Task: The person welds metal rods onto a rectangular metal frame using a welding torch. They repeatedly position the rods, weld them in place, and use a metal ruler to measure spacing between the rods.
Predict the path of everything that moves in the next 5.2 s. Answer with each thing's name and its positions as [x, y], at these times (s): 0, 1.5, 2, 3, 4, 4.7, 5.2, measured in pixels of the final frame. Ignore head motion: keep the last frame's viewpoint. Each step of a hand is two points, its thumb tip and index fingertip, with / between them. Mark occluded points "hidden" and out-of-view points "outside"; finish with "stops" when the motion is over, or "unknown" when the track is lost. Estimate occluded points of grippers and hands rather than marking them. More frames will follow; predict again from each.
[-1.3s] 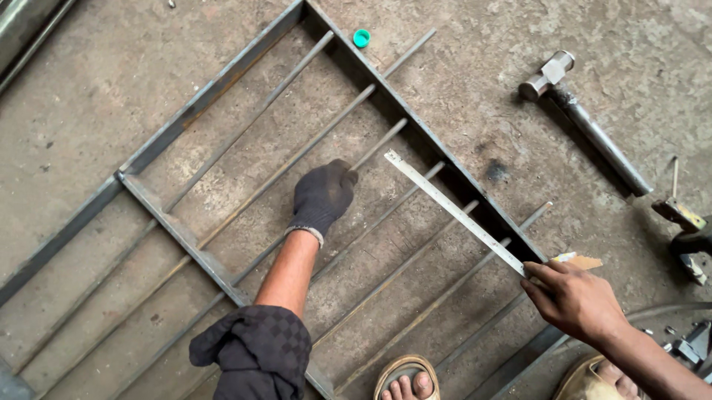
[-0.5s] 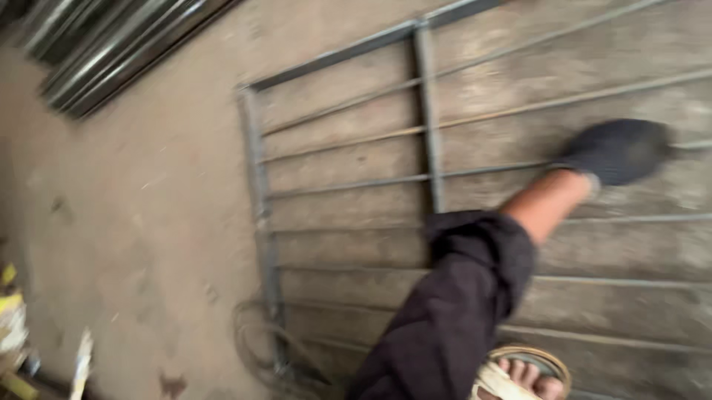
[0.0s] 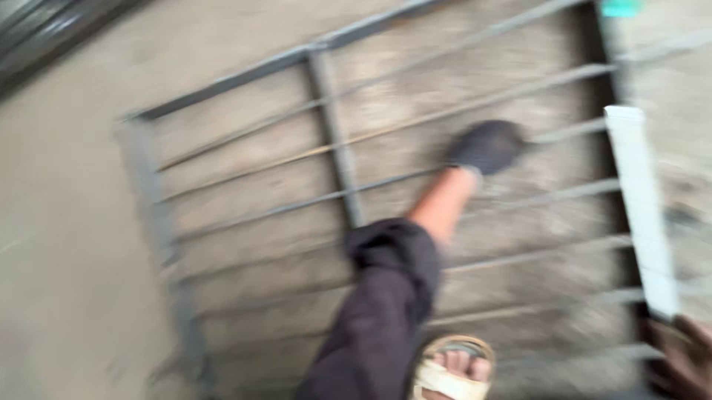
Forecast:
steel tape measure: [642, 211] [590, 188] [582, 168] [575, 167] [566, 177] stops
thin round metal rod: [384, 182] [373, 174] stops
left hand: [526, 142]/[519, 145] [519, 142]/[502, 144] [521, 141]/[503, 146] [518, 143]/[508, 142] [521, 141]/[507, 142] [523, 143]/[509, 145] [520, 145]/[504, 150]
right hand: [652, 322]/[665, 311] [615, 286]/[618, 279] [607, 263]/[605, 265] [599, 263]/[601, 264] [595, 268]/[596, 266] [589, 269]/[593, 270] [587, 271]/[591, 272]

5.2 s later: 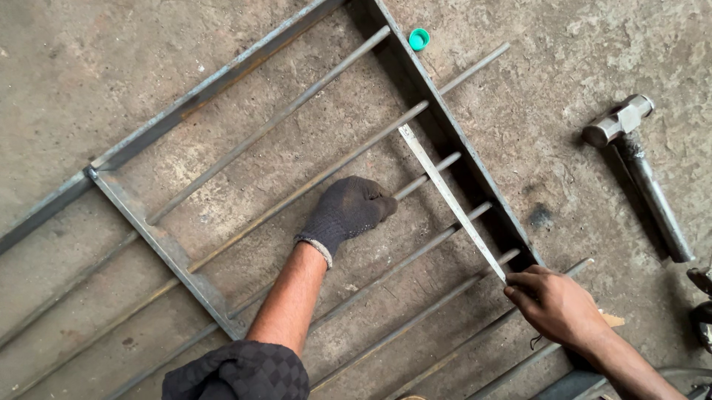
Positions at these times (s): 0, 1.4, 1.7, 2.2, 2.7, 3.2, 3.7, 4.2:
steel tape measure: [453, 202] [452, 203] [452, 201] [454, 201] [454, 200] [455, 200] [478, 190] [486, 240]
right hand: [509, 290]/[512, 284] [508, 290]/[510, 283] [509, 290]/[511, 282] [508, 289]/[511, 280] [508, 289]/[511, 281] [510, 289]/[512, 280] [528, 291]/[527, 277] [544, 325]/[544, 314]

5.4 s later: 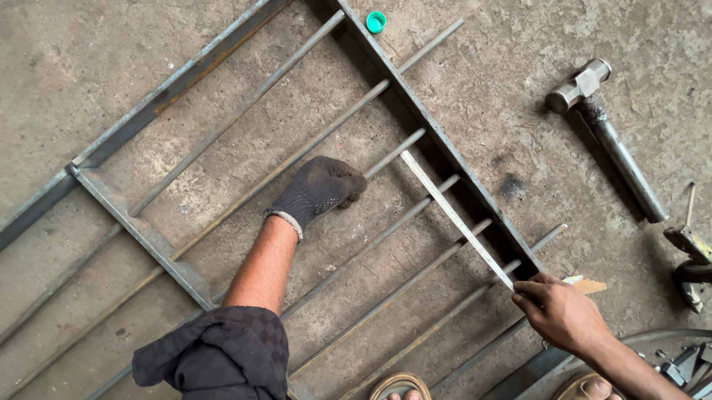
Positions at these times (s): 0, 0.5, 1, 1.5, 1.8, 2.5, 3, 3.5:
steel tape measure: [458, 220] [459, 219] [475, 202] [422, 178] [419, 176] [423, 174] [459, 194] hidden
thin round metal rod: [219, 299] [219, 300] [221, 295] [219, 295] [220, 295] [224, 294] [232, 287] [241, 280]
right hand: [518, 297]/[519, 290] [518, 296]/[520, 289] [534, 289]/[534, 276] [480, 256]/[485, 249] [477, 257]/[481, 250] [484, 254]/[488, 247] [500, 274]/[498, 257] [560, 206]/[563, 184]

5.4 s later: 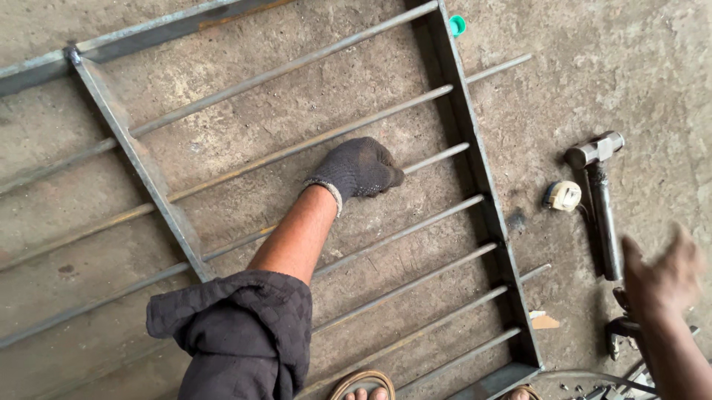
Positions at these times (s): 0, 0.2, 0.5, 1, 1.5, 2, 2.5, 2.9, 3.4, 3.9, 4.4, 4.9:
welding electrode holder with black handle: [627, 319] [627, 319] [627, 319] [643, 331] outside [524, 269] outside outside [549, 271] [527, 161] [503, 97] [513, 100]
right hand: [621, 241]/[683, 226] [647, 306]/outside [647, 310]/outside [630, 327]/[671, 340] [704, 288]/outside [542, 279]/[574, 248] [679, 373]/[706, 350] outside [574, 275]/[605, 241] [533, 183]/[567, 151] [494, 121]/[530, 95] [506, 122]/[541, 96]

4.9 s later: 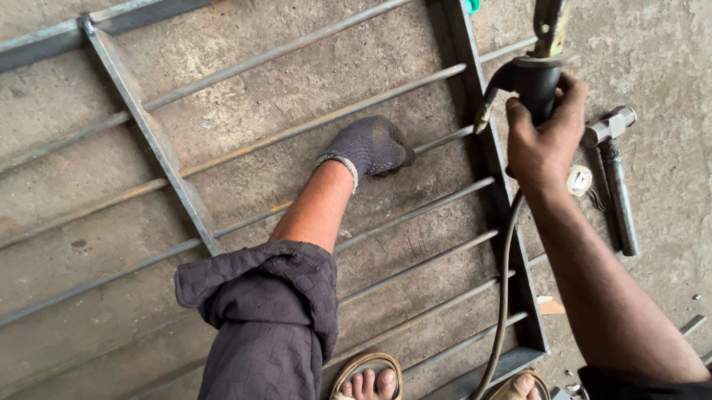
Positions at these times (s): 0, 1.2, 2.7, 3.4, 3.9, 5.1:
welding electrode holder with black handle: [538, 76] [544, 220] [524, 214] [522, 217] [516, 215] [565, 225]
right hand: [518, 103]/[554, 78] [544, 255]/[563, 210] [531, 245]/[538, 212] [529, 245]/[544, 205] [525, 247]/[537, 208] [570, 255]/[586, 216]

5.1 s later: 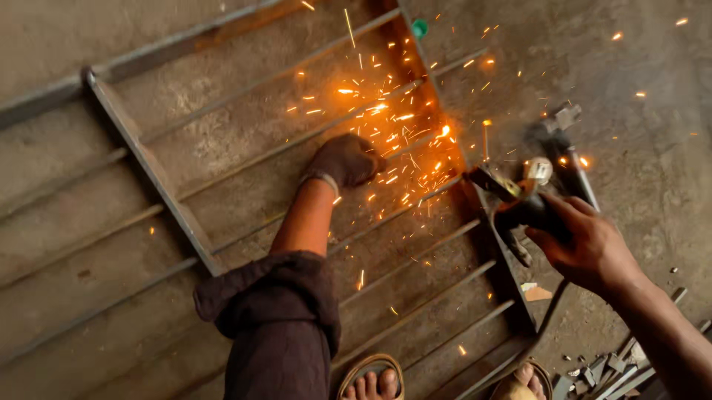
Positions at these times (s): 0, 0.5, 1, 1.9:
welding electrode holder with black handle: [523, 208] [601, 239] [584, 234] [474, 200]
thin round metal rod: [249, 233] [263, 219] [262, 225] [257, 227]
left hand: [384, 169]/[372, 175] [391, 162]/[378, 155] [374, 174]/[348, 177] [367, 168]/[347, 178]
right hand: [532, 234]/[539, 197] [606, 262]/[623, 241] [583, 251]/[602, 229] [482, 222]/[493, 188]

